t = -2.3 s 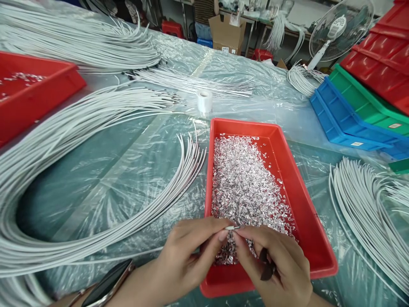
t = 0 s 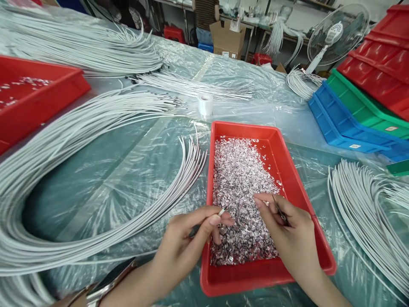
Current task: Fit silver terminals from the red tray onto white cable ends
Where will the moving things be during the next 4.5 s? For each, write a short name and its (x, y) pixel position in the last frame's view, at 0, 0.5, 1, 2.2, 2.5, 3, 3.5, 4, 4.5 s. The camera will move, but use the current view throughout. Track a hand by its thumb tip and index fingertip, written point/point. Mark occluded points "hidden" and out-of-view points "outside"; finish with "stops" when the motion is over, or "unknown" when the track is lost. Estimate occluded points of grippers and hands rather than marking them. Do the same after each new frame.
small dark snips: (281, 214) (279, 214) (276, 216) (268, 222) (272, 225) (276, 232) (255, 227) stops
white cable: hidden hidden hidden (124, 258) (128, 265) (138, 256) (129, 267) (134, 261) (135, 256)
right hand: (259, 203)/(259, 208) (260, 206)/(262, 211) (256, 207)/(261, 218) (254, 214)/(253, 224) (255, 215)/(253, 220) (256, 225)/(253, 217) (250, 233)/(239, 216) (246, 237)/(232, 217) (246, 234)/(230, 214)

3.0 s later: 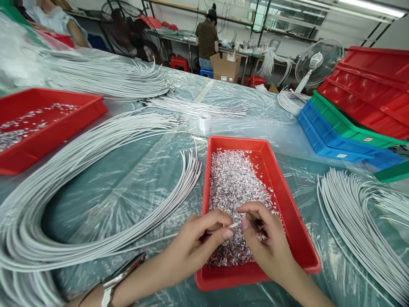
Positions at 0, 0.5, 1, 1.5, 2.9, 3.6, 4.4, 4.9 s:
small dark snips: (258, 228) (240, 223) (238, 224) (238, 225) (259, 235) (258, 243) (261, 235) (256, 237)
white cable: (144, 245) (139, 249) (141, 247) (142, 244) (150, 240) (154, 238) (167, 230) (166, 231)
left hand: (228, 230)/(231, 233) (224, 220)/(225, 237) (223, 225)/(231, 231) (223, 224)/(231, 228) (225, 231)/(227, 244) (223, 237)/(232, 244) (224, 257)/(235, 251) (222, 262)/(230, 260)
right hand: (242, 223)/(239, 216) (237, 229)/(227, 214) (233, 232)/(221, 214) (233, 229)/(220, 213) (240, 241)/(230, 222) (246, 247)/(237, 241) (240, 251)/(246, 254) (237, 261)/(241, 258)

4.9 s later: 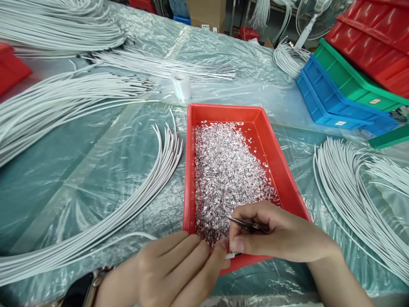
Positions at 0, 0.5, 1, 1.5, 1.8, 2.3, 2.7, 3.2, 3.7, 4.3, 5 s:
small dark snips: (251, 225) (244, 220) (258, 215) (255, 218) (252, 219) (255, 221) (255, 221) (252, 222) (248, 227) (253, 229) (266, 191)
white cable: (125, 236) (118, 239) (94, 256) (98, 255) (100, 256) (102, 255) (106, 252) (105, 255) (106, 254) (105, 252) outside
left hand: (210, 259)/(221, 252) (208, 254)/(219, 252) (210, 214)/(210, 229) (213, 218)/(209, 237) (212, 214)/(207, 236) (211, 217)/(212, 230) (208, 219)/(209, 230) (208, 213)/(206, 229) (210, 218)/(208, 233) (209, 219)/(211, 230) (204, 198)/(208, 223)
right hand: (229, 259)/(233, 253) (221, 237)/(230, 245) (224, 215)/(223, 210) (226, 215)/(222, 220) (226, 215)/(224, 223) (225, 214)/(225, 225) (225, 218)/(225, 232) (223, 217)/(218, 214) (226, 219)/(219, 229) (224, 230)/(221, 243) (237, 189)/(246, 200)

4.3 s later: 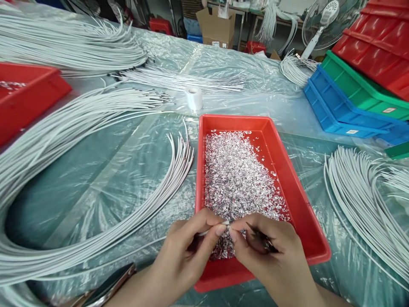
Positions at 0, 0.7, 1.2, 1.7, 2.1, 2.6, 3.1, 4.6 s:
small dark snips: (263, 240) (276, 201) (269, 205) (261, 208) (263, 209) (259, 220) (236, 225) (224, 230)
white cable: (129, 252) (58, 297) hidden hidden hidden hidden hidden hidden
white cable: hidden hidden hidden hidden (82, 246) (63, 287) (76, 274) (92, 265)
left hand: (219, 226)/(221, 238) (215, 205)/(219, 231) unknown
right hand: (235, 239)/(232, 252) (247, 198)/(255, 209) (249, 196)/(262, 214) (241, 202)/(243, 209) (242, 201)/(250, 216) (238, 211)/(236, 221) (235, 232)/(217, 224) (225, 219)/(213, 221)

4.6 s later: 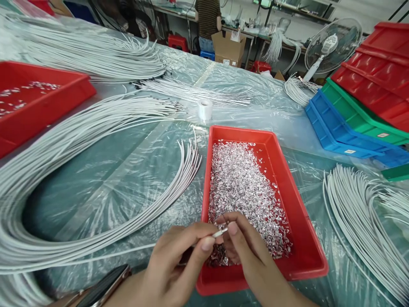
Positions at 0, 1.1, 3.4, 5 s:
small dark snips: (229, 235) (266, 240) (260, 230) (258, 253)
white cable: (118, 253) (138, 244) (141, 247) (126, 256)
left hand: (208, 238)/(221, 238) (225, 244)/(235, 237) (218, 240)/(227, 240) (224, 229)/(227, 243)
right hand: (231, 224)/(218, 226) (242, 240)/(243, 249) (238, 233)/(241, 246) (232, 243)/(227, 252)

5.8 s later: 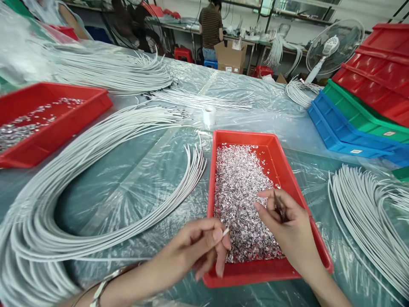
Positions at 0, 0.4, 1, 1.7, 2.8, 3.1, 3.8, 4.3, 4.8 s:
small dark snips: (281, 207) (275, 210) (270, 214) (268, 212) (247, 229) (246, 230) (252, 235) (252, 233) (252, 238)
white cable: hidden hidden hidden (123, 237) (150, 234) (151, 233) (153, 232) (155, 231) (157, 231)
right hand: (257, 204)/(258, 202) (256, 203)/(253, 204) (253, 204)/(251, 211) (251, 205)/(251, 216) (238, 235)/(226, 224) (239, 235)/(228, 223) (239, 239)/(231, 220) (238, 241)/(231, 221) (237, 248)/(232, 226)

